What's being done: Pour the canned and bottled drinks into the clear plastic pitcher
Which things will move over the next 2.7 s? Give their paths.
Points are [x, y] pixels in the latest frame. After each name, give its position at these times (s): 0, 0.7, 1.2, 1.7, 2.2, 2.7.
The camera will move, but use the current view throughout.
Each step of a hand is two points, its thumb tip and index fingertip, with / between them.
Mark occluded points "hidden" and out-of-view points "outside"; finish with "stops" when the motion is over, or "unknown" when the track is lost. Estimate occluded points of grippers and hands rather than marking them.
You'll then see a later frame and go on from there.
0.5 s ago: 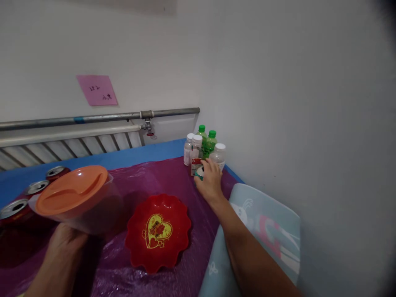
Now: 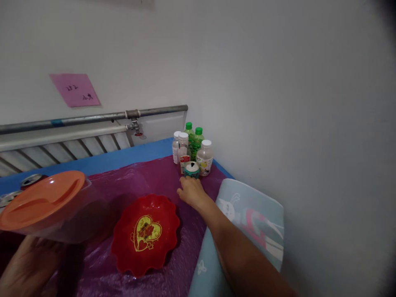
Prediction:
light blue rabbit pillow: [243, 235] [241, 266] [236, 269] [214, 271] hidden hidden
right hand: [179, 188]/[181, 184] [171, 194]/[170, 190] [176, 192]/[173, 187] [101, 194]/[93, 181] [81, 197]/[75, 183] outside/[14, 234]

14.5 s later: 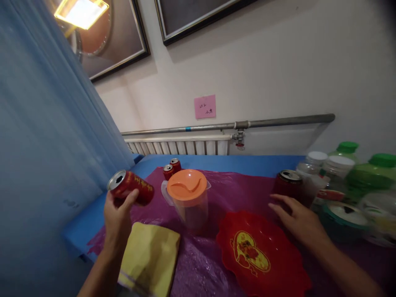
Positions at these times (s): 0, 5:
red can with yellow lettering: [131, 188] [251, 218]
right hand: [269, 202]/[266, 199] [252, 242]/[243, 202]

